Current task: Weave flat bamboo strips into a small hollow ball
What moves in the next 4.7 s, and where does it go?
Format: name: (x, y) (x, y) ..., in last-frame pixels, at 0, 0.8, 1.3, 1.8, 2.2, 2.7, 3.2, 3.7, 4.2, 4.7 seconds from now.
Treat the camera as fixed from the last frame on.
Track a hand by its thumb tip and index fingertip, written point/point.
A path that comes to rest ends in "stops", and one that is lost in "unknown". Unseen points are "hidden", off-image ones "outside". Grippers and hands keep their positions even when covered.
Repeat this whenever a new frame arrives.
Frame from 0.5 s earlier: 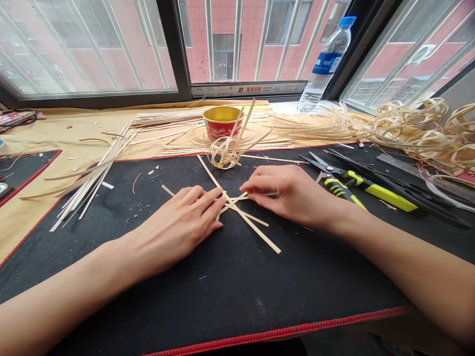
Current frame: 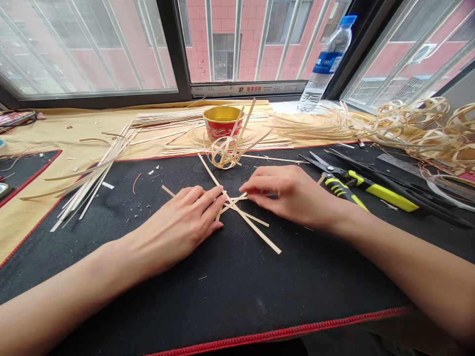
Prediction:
left hand: (220, 223)/(224, 205) (219, 221)/(236, 207) (219, 220)/(236, 209) (221, 222)/(228, 200) (221, 222)/(226, 204) (222, 222)/(223, 205) (223, 222)/(224, 199) (222, 221)/(222, 199) (221, 222)/(215, 214) (222, 224)/(216, 215)

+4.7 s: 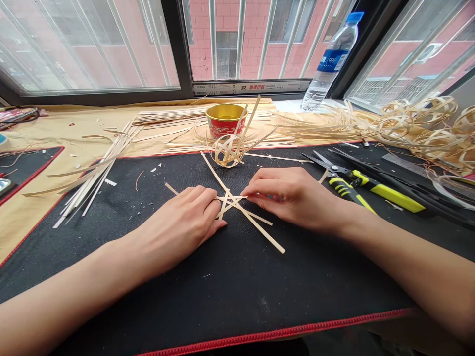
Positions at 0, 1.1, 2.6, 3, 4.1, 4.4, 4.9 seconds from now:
left hand: (225, 222)/(218, 213) (224, 221)/(220, 211) (215, 217)/(236, 206) (214, 220)/(237, 206) (212, 219)/(238, 204) stops
right hand: (252, 197)/(244, 201) (250, 200)/(244, 205) (311, 182)/(300, 185) (302, 186)/(290, 187) (252, 194)/(244, 182) (252, 182)/(247, 155) (252, 184)/(233, 171)

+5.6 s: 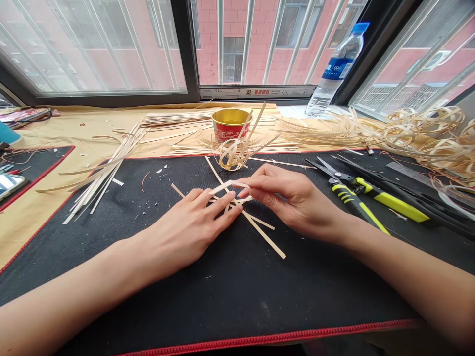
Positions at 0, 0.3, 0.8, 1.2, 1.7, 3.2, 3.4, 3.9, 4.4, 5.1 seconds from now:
left hand: (216, 223)/(241, 208) (216, 221)/(242, 206) (231, 223)/(234, 204) (202, 182)/(208, 182) (188, 200)/(187, 195) (219, 180)/(210, 198) (217, 177)/(209, 193) (222, 184)/(219, 189) (226, 186)/(216, 201) (225, 174)/(222, 187)
right hand: (252, 194)/(231, 187) (250, 194)/(230, 188) (247, 194)/(232, 192) (248, 193)/(233, 192) (248, 192)/(233, 195) (235, 192)/(236, 206) (233, 191)/(252, 210) (235, 189)/(259, 204) (232, 187)/(241, 197) (244, 186)/(246, 192)

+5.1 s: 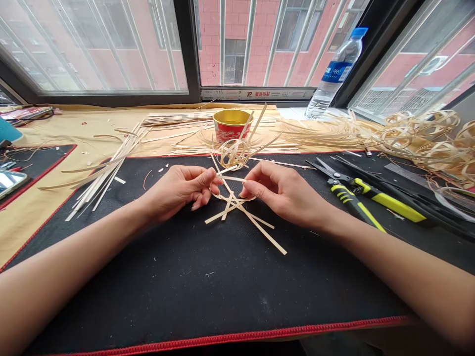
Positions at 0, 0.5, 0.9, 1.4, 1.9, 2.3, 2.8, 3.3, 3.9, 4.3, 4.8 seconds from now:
left hand: (227, 173)/(223, 185) (229, 178)/(218, 194) (229, 184)/(218, 191) (232, 194)/(226, 195) (233, 197)/(228, 194) (215, 176)/(228, 191) (229, 176)/(223, 179) (221, 185)/(224, 190) (226, 190)/(219, 193) (228, 188)/(220, 192) (232, 177)/(221, 178)
right hand: (245, 185)/(247, 191) (251, 176)/(256, 185) (249, 182)/(251, 187) (248, 182)/(253, 185) (243, 193)/(248, 194) (242, 194)/(247, 194) (242, 191)/(246, 190) (243, 188)/(240, 192) stops

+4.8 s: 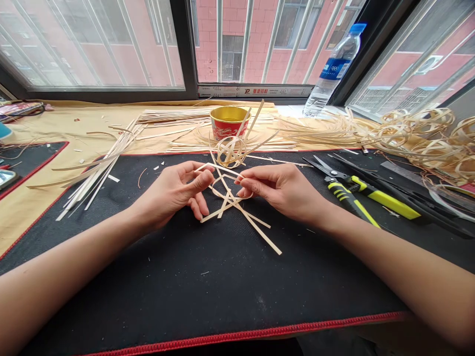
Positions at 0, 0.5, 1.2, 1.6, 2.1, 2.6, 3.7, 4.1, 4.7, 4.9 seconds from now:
left hand: (228, 175)/(218, 176) (212, 216)/(202, 217) (215, 231)/(203, 230) (223, 211)/(202, 223) (221, 215)/(201, 225) (221, 218)/(203, 225) (217, 224)/(201, 227) (197, 233)/(190, 233) (205, 187)/(198, 189) (207, 190)/(203, 187)

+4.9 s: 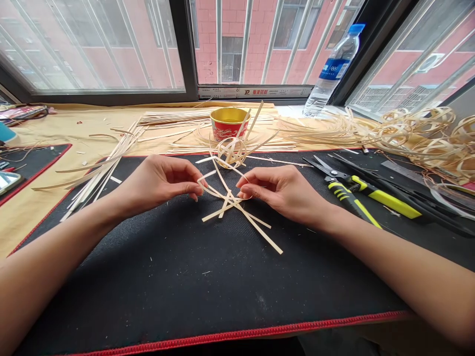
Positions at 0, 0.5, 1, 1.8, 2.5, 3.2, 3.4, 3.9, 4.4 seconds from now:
left hand: (207, 191)/(204, 188) (219, 189)/(216, 196) (222, 199)/(217, 202) (224, 195)/(220, 199) (217, 174)/(222, 195) (221, 188)/(221, 197) (221, 194)/(222, 199) (215, 211)/(224, 195) (220, 199)/(227, 191)
right hand: (241, 190)/(239, 194) (241, 188)/(238, 192) (243, 183)/(226, 177) (237, 193)/(231, 195) stops

